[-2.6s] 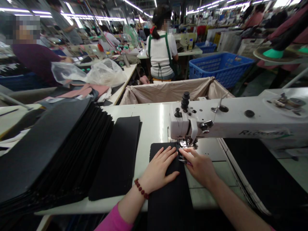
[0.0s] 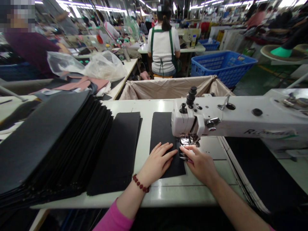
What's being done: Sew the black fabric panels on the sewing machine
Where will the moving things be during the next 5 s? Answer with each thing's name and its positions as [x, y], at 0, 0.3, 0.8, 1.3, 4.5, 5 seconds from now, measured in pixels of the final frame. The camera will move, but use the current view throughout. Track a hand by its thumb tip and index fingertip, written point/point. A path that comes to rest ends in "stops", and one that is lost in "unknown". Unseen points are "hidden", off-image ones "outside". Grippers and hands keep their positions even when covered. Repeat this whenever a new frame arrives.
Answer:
black fabric panel: [166, 140] [165, 134] [164, 125] [163, 121] hidden hidden
left hand: [170, 159]/[178, 152] [171, 158]/[178, 152] [174, 162]/[178, 149] [175, 156]/[177, 142] unknown

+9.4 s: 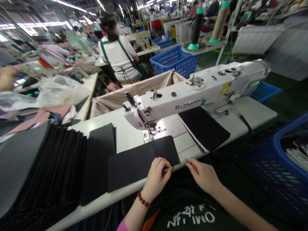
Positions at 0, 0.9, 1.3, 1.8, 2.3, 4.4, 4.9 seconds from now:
black fabric panel: [143, 162] [142, 163] [143, 163] [142, 163] [142, 164] [203, 128] [201, 131]
black fabric panel: [17, 166] [17, 166] [17, 166] [17, 166] [17, 166] [13, 180] [166, 161]
metal thread snips: [189, 162] [185, 168] [184, 167] [184, 163] [178, 163] [209, 148] [158, 207]
left hand: [170, 168]/[171, 169] [176, 164]/[178, 165] [177, 165]/[178, 166] [156, 175]/[156, 166] [140, 188]/[140, 171] outside [168, 167]/[173, 153]
right hand: [189, 165]/[190, 168] [185, 170]/[187, 173] [184, 169]/[186, 172] [182, 167]/[181, 159] [181, 166]/[172, 157] [212, 150]/[207, 143] [153, 219]/[157, 211]

